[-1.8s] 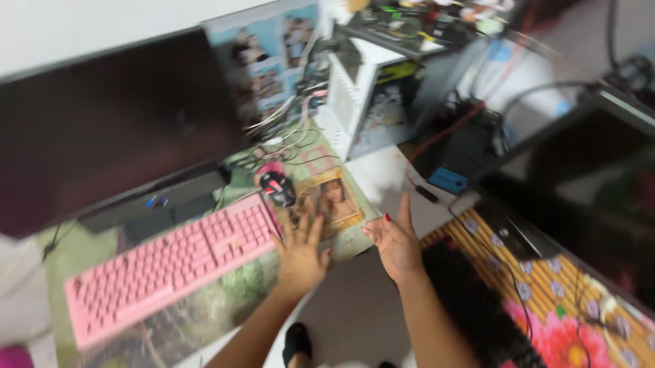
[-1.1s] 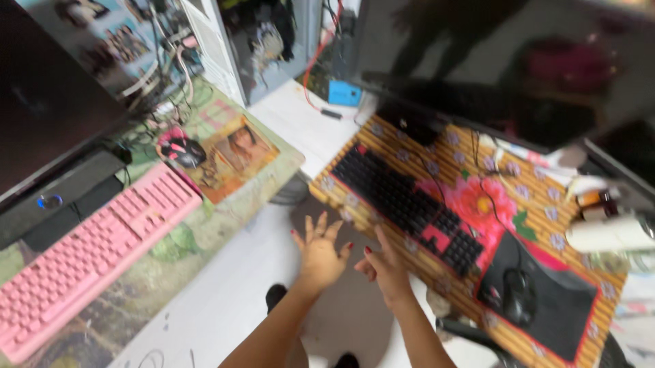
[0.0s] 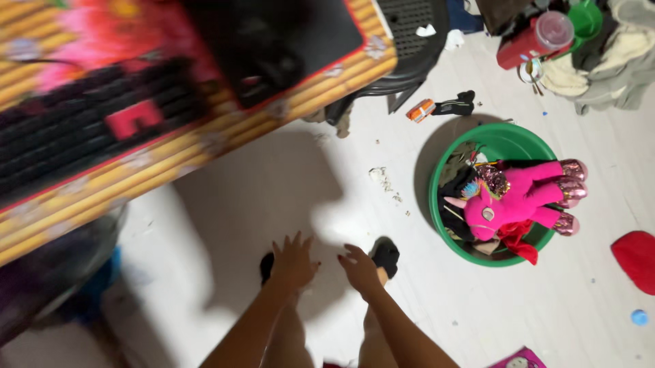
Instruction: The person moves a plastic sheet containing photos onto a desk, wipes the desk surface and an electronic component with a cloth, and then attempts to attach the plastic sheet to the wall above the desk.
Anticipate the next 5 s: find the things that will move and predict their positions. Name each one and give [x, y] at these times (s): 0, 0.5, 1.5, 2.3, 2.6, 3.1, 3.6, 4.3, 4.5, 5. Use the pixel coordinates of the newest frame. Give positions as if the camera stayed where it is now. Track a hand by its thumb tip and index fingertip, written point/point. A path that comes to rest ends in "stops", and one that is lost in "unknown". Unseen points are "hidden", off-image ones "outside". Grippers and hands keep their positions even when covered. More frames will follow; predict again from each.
crumpled white wiping tissue: [381, 179] [381, 179] [311, 236] outside outside outside outside outside outside outside
left hand: [317, 264]/[307, 236] [306, 202]/[296, 191] [282, 244]/[284, 241] outside outside outside unknown
right hand: [338, 258]/[343, 246] [348, 197]/[348, 183] [294, 249]/[296, 237] outside outside outside outside outside outside outside

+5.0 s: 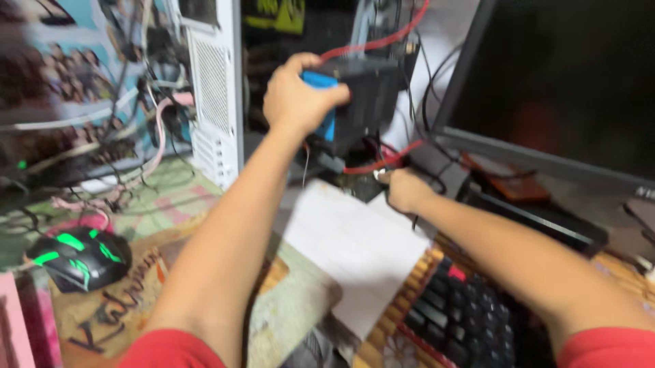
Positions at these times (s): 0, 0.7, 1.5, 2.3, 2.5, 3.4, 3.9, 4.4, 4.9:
black voltage regulator box with blue front: [353, 100] [360, 103] [359, 106] [368, 107] [367, 107] [363, 103] [367, 109] [367, 107] [366, 97]
crumpled white wiping tissue: [382, 176] [364, 188] [369, 167] [374, 179] [374, 189] hidden hidden hidden [573, 190]
dark red cloth: [387, 155] [387, 155] [387, 155] [387, 155] [389, 162] [403, 209] [638, 278] [590, 202] [515, 192]
red cable with black inline module: [332, 163] [335, 164] [343, 170] [348, 176] [350, 171] [345, 177] [361, 180] [364, 177] [355, 171]
left hand: [343, 92]/[316, 61] [348, 107]/[324, 71] [349, 106]/[325, 71] [357, 107]/[333, 70] [356, 107]/[332, 70] [357, 102]/[333, 70] [359, 105]/[334, 80] [361, 103]/[335, 75] [361, 95]/[332, 62]
right hand: [392, 191]/[377, 179] [377, 185]/[368, 178] [376, 172]/[366, 167] [385, 187]/[381, 185] [390, 180]/[376, 176] [431, 224]/[434, 217] outside [609, 218]/[610, 206] [563, 219]/[560, 209]

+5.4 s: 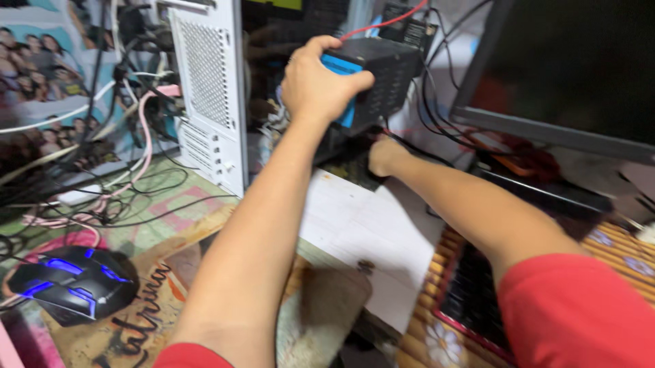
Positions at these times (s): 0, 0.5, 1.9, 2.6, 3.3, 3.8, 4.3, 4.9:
black voltage regulator box with blue front: [374, 80] [370, 75] [372, 73] [378, 69] [380, 74] [388, 70] [391, 88] [384, 124]
crumpled white wiping tissue: [445, 174] [363, 188] [347, 176] [332, 183] [367, 184] [354, 207] [346, 210] [356, 225]
red cable with black inline module: [357, 157] [350, 164] [354, 160] [370, 167] [366, 154] [355, 168] [363, 174] [379, 181]
left hand: [363, 78]/[333, 42] [362, 80]/[335, 42] [366, 76]/[335, 41] [371, 68]/[340, 30] [370, 71]/[340, 37] [379, 72]/[347, 36] [390, 93]/[362, 57] [380, 107]/[352, 73]
right hand: [376, 165]/[381, 165] [382, 181]/[367, 177] [347, 179]/[341, 183] [347, 191]/[331, 187] [380, 190]/[371, 188] [369, 204]/[352, 202] [369, 214]/[345, 217] [377, 231]/[356, 232]

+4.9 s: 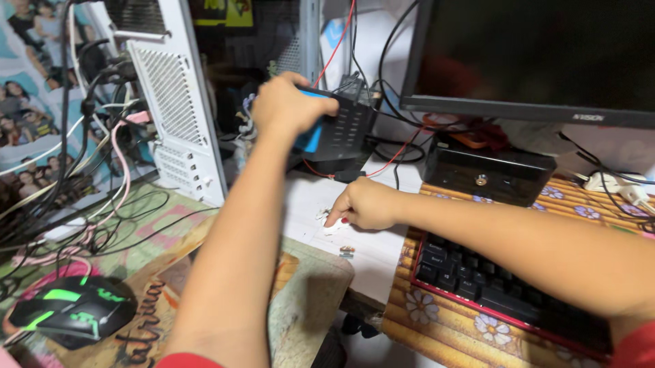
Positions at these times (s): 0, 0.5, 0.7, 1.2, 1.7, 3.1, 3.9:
black voltage regulator box with blue front: [338, 125] [339, 135] [343, 137] [334, 130] [299, 104] [275, 101] [255, 105]
crumpled white wiping tissue: [333, 220] [333, 222] [333, 222] [339, 206] stops
left hand: [330, 110]/[302, 84] [342, 126]/[311, 100] [344, 132]/[316, 106] [330, 112]/[303, 90] [282, 76]/[265, 61] [249, 55]/[230, 51] [198, 57]/[212, 49]
right hand: [349, 220]/[331, 224] [349, 223]/[330, 227] [348, 221]/[328, 226] [372, 162]/[366, 167] [341, 130]/[327, 125] [343, 136]/[326, 116] [335, 120]/[335, 108]

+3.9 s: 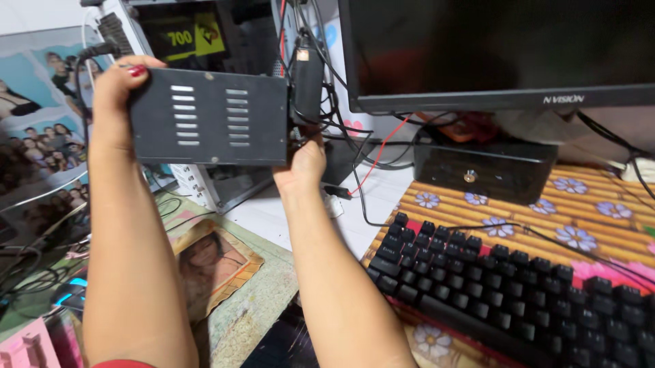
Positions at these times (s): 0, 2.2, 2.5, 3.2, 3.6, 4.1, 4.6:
black voltage regulator box with blue front: [208, 116] hidden [227, 86] [310, 138] [304, 138] [308, 151] [309, 165]
crumpled white wiping tissue: [334, 208] [300, 187] hidden hidden hidden [338, 109] [309, 145]
red cable with black inline module: [337, 192] [288, 188] [248, 205] [269, 205] [288, 203] [303, 198] [303, 198]
right hand: [306, 122]/[305, 109] [297, 195]/[282, 190] [246, 217]/[225, 210] [269, 217]/[253, 218] [288, 205]/[279, 206] [329, 123]/[328, 107] [303, 142]/[285, 141]

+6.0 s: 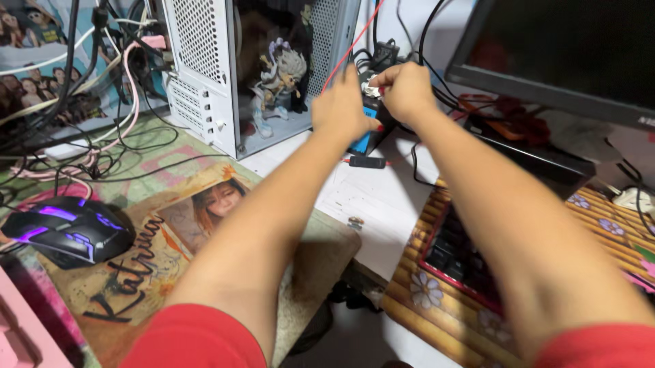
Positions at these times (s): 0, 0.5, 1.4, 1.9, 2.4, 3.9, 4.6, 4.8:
crumpled white wiping tissue: [370, 88] [388, 176] [352, 192] [310, 192] [387, 292] [341, 166] [347, 201] [378, 254]
red cable with black inline module: [366, 163] [375, 152] [371, 85] [373, 80] stops
left hand: [381, 127]/[343, 65] [340, 138]/[341, 135] [328, 85]/[346, 66] [313, 104]/[330, 97] [325, 170]/[335, 174] [300, 148]/[310, 152] [325, 145]/[331, 143] [325, 169]/[331, 170]
right hand: [388, 92]/[375, 82] [394, 182]/[391, 177] [374, 182]/[368, 181] [327, 188]/[309, 192] [428, 303]/[393, 292] [358, 168]/[338, 163] [365, 216]/[347, 216] [393, 248]/[375, 249]

